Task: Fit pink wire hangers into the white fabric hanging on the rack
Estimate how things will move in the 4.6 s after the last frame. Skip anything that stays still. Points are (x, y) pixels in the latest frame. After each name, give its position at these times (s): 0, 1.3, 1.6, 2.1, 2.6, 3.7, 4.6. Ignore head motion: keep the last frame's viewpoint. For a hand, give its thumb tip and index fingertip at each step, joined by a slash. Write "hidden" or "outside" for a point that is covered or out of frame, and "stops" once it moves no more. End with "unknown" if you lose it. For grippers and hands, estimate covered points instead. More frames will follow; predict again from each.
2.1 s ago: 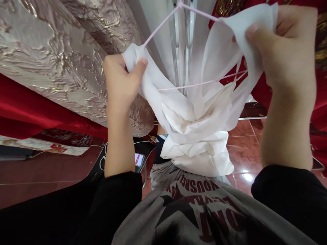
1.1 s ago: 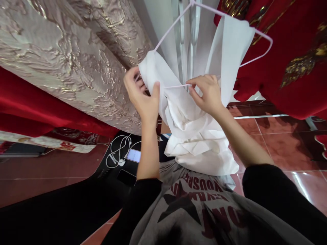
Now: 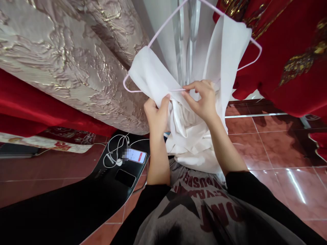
pink wire hanger: (193, 49) (189, 51) (188, 48) (190, 48) (189, 46) (193, 50) (208, 47)
left hand: (168, 94)/(167, 100) (140, 95)/(147, 87) (147, 89)/(155, 92) (147, 89)/(156, 93) (149, 89)/(157, 94) (155, 91)/(161, 93) (86, 39)/(121, 44)
right hand: (184, 92)/(184, 91) (180, 91)/(181, 91) (205, 85)/(199, 77) (238, 87)/(238, 79) (238, 75)/(233, 91) (203, 78)/(200, 83) (209, 79)/(212, 76)

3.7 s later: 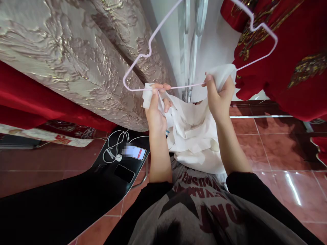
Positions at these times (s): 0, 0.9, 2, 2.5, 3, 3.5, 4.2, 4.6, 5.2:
pink wire hanger: (199, 44) (215, 42) (196, 34) (198, 35) (196, 36) (200, 41) (201, 43) (203, 44) (195, 42)
white sleeveless garment: (193, 128) (191, 126) (200, 113) (196, 114) (198, 118) (197, 122) (199, 126) (197, 124) (200, 121)
left hand: (156, 87)/(163, 90) (83, 26)/(121, 35) (154, 47)/(128, 60) (155, 51)/(135, 43) (167, 71)/(142, 54) (173, 95)/(169, 93) (166, 86)/(163, 86) (120, 92)/(114, 77) (153, 86)/(157, 86)
right hand: (208, 76)/(204, 80) (214, 76)/(217, 74) (262, 35)/(249, 29) outside/(277, 32) (192, 80)/(185, 71) (196, 90)/(187, 84) (194, 88)/(191, 88) (197, 89)/(190, 87) (252, 74)/(272, 57)

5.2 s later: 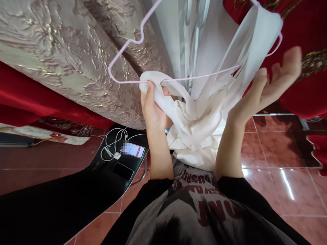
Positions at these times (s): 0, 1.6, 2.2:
pink wire hanger: (197, 35) (212, 34) (215, 35)
white sleeveless garment: (200, 119) (193, 123) (189, 121)
left hand: (152, 82)/(157, 82) (160, 82)/(167, 86) (118, 66)/(122, 47)

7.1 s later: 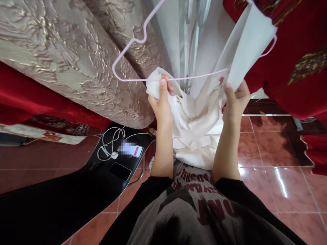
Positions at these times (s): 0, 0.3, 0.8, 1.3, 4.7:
pink wire hanger: (195, 34) (198, 32) (204, 29) (205, 37) (209, 35)
white sleeveless garment: (198, 117) (198, 117) (203, 116) (195, 123) (200, 116)
left hand: (164, 77)/(168, 78) (164, 77)/(168, 79) (165, 77)/(170, 79) (172, 79)/(176, 81) (177, 72)/(152, 53)
right hand: (229, 85)/(234, 75) (226, 77)/(228, 81) outside/(296, 23) (215, 69)/(220, 60) (190, 77)/(190, 75)

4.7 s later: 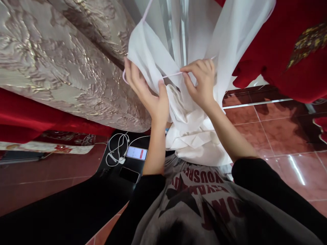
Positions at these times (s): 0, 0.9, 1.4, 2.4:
pink wire hanger: (192, 29) (187, 27) (176, 30) (180, 29)
left hand: (164, 73)/(136, 58) (108, 84)/(99, 75) (143, 77)/(151, 80) (149, 79)/(155, 82)
right hand: (180, 75)/(181, 73) (180, 74)/(179, 77) (214, 69)/(216, 47) (215, 63)/(225, 48)

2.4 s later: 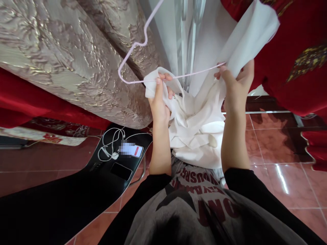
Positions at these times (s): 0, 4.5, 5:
pink wire hanger: (195, 31) (210, 25) (204, 24)
white sleeveless garment: (197, 117) (199, 109) (196, 112)
left hand: (158, 75)/(164, 79) (139, 36)/(127, 49) (151, 40)/(142, 47)

